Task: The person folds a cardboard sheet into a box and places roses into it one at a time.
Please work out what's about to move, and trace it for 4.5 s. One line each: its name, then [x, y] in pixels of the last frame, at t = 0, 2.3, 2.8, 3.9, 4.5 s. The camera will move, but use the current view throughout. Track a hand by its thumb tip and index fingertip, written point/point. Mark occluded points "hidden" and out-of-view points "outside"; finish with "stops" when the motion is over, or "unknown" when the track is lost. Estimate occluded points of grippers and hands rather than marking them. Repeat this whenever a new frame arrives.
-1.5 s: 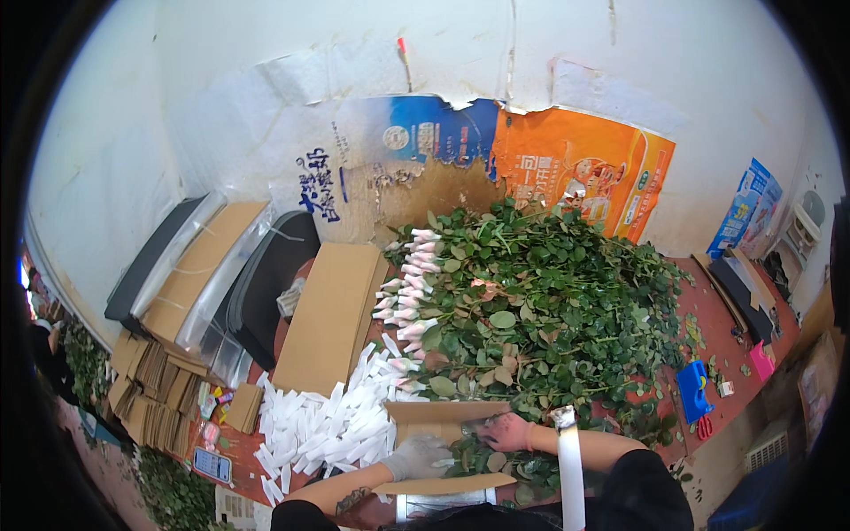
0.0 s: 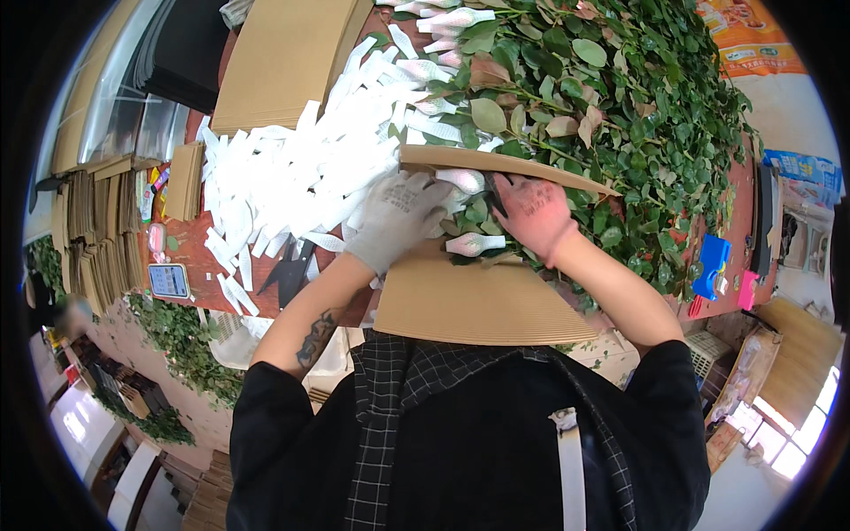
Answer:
long-stemmed pink rosebud: hidden hidden [473, 255] [451, 252] [451, 245]
left hand: [440, 213]/[441, 190] [493, 212]/[473, 202] [475, 224]/[468, 204] [429, 236]/[418, 228] [419, 248]/[409, 239]

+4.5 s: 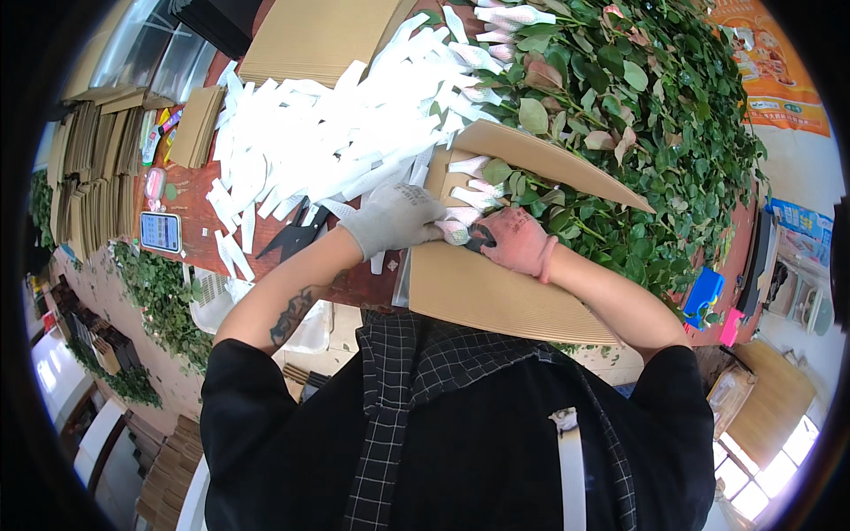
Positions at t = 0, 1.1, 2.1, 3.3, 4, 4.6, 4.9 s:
left hand: [436, 233]/[426, 222] [410, 225]/[402, 220] [461, 253]/[438, 249] [468, 258]/[459, 254] [472, 246]/[452, 233] [444, 196]/[449, 186] [430, 186]/[433, 184]
right hand: [483, 248]/[482, 230] [491, 251]/[488, 237] [487, 232]/[486, 207] [490, 233]/[474, 205] [497, 226]/[497, 198] [493, 221]/[486, 197] [500, 219]/[490, 196]

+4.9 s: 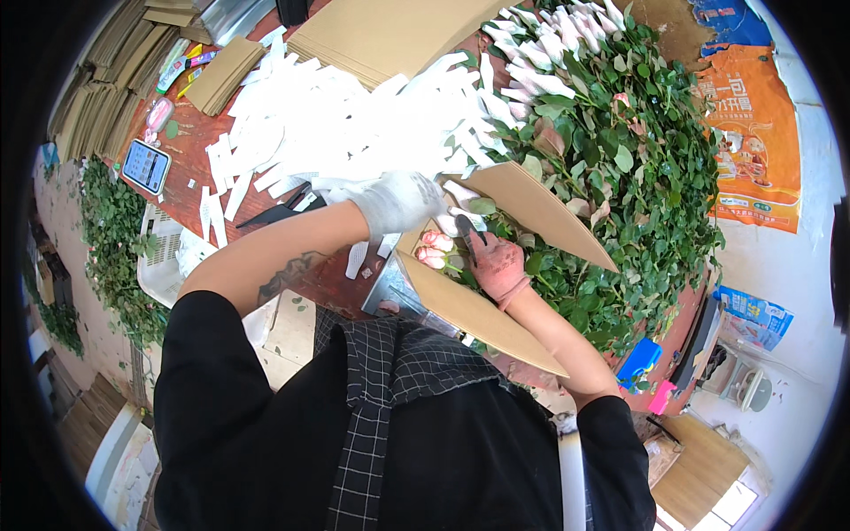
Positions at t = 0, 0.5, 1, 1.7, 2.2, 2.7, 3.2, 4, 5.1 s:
white foam bud sleeve: [466, 218] [466, 218] [466, 218] [455, 217] [456, 214] [448, 210] hidden hidden hidden
left hand: [423, 209]/[424, 208] [435, 257]/[440, 239] [433, 259]/[439, 236] [434, 229]/[444, 218] [442, 205]/[440, 204] [420, 195]/[428, 193] [440, 248]/[454, 226] [435, 254]/[457, 219] [409, 165]/[416, 160]
right hand: [473, 256]/[469, 232] [479, 259]/[477, 238] [474, 237]/[482, 220] [472, 245]/[476, 220] [473, 244]/[475, 216] [468, 242]/[470, 213] [476, 241]/[476, 220] [482, 233]/[481, 208] [474, 221]/[471, 200]

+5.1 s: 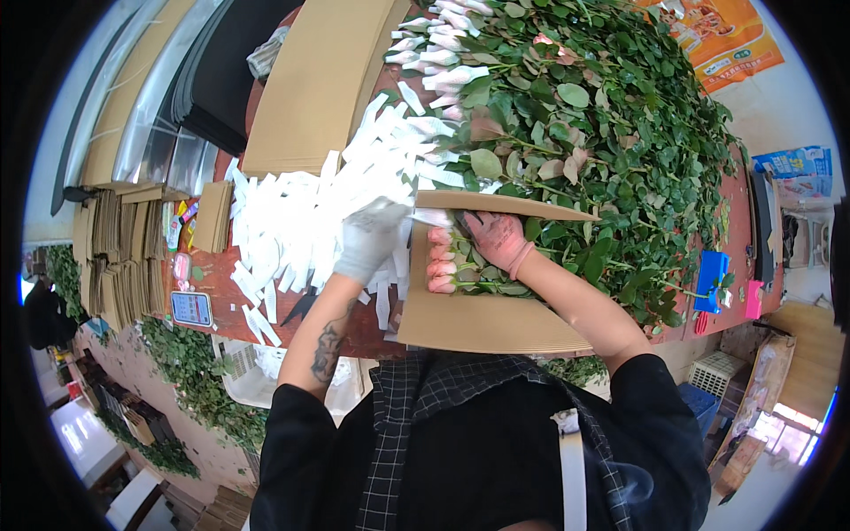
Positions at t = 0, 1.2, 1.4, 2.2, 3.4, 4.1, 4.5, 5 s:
large corrugated cardboard sheet: [316, 82] [316, 82] [316, 82] [316, 82] [316, 82] [316, 82] [217, 100] [245, 88]
left hand: [387, 214]/[391, 208] [416, 222]/[436, 214] [418, 228]/[434, 218] [441, 248]/[437, 234] [439, 259]/[437, 251] [302, 285]/[307, 274] [276, 267]/[283, 257] [282, 271]/[289, 259]
right hand: [474, 229]/[463, 212] [472, 253]/[477, 239] [468, 253]/[475, 239] [465, 270]/[471, 255] [466, 289]/[469, 275] [331, 156]/[324, 114] [347, 115]/[325, 100] [373, 92]/[364, 95]

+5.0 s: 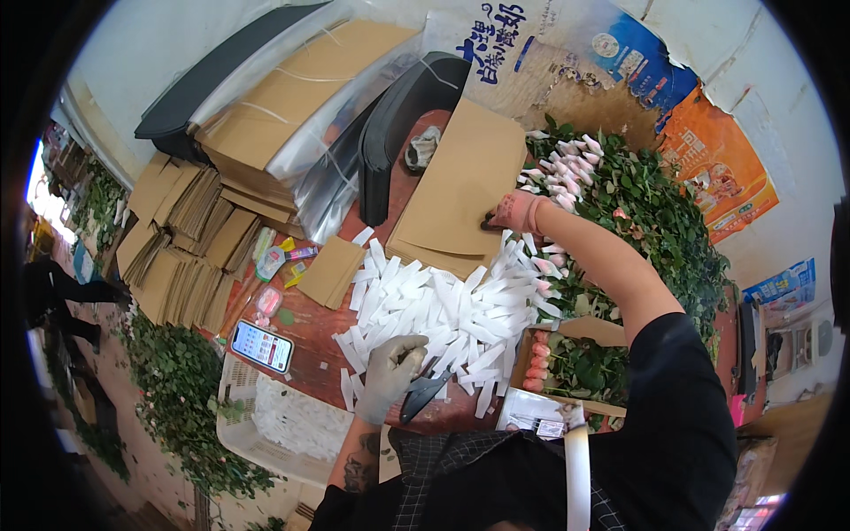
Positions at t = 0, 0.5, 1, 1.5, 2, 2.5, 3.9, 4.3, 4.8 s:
large corrugated cardboard sheet: [462, 186] [506, 219] [649, 309] [590, 327] [617, 321] [595, 311] [593, 307] [590, 322] [585, 332]
small cardboard piece: [332, 272] [332, 272] [332, 272] [332, 272] [332, 272] [332, 272] [560, 378] [565, 362] [540, 366]
left hand: [420, 350]/[425, 341] [406, 234]/[435, 223] [591, 303]/[580, 243] [529, 373]/[506, 376] [534, 374]/[507, 370] [490, 263]/[494, 246] [560, 362]/[560, 358] [567, 351]/[571, 349] [526, 345]/[526, 326]
right hand: [504, 223]/[493, 223] [554, 236]/[543, 214] [657, 342]/[647, 325] [588, 392]/[590, 386] [545, 387]/[528, 375] [551, 397]/[534, 379] [544, 379]/[531, 362] [563, 362]/[540, 350] [559, 372]/[546, 359]

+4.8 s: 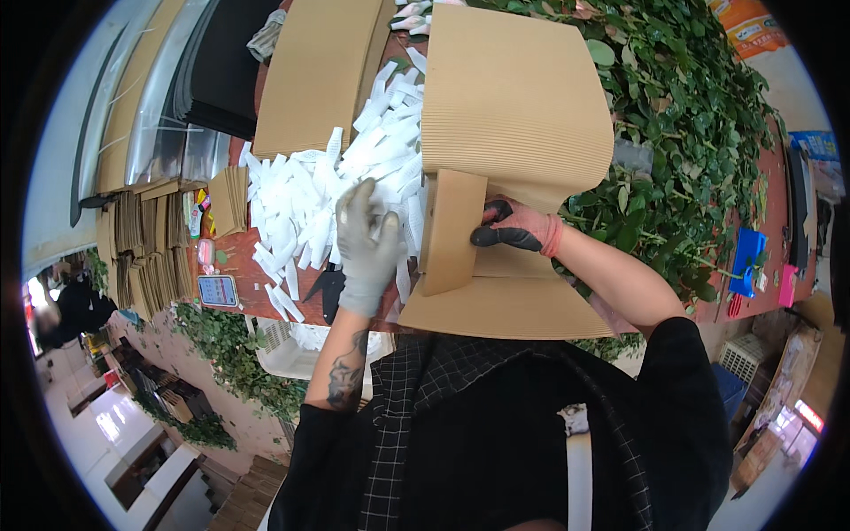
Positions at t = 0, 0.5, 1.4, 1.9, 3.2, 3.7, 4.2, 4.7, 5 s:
large corrugated cardboard sheet: [511, 173] [507, 185] [514, 163] [515, 161] [485, 201] [496, 192] stops
small cardboard piece: [454, 232] [544, 225] [474, 224] [469, 224] [460, 224] [472, 230] stops
left hand: [407, 215]/[396, 189] [436, 253]/[424, 230] [432, 254]/[420, 257] [445, 248]/[430, 247] [478, 170]/[478, 171] [478, 85]/[478, 87] outside [571, 17]/[556, 4] [571, 10]/[557, 8]
right hand: [475, 240]/[458, 222] [552, 238]/[531, 210] [487, 227]/[498, 227] [473, 259]/[470, 210] [476, 273]/[444, 233] [551, 39]/[535, 28] unknown

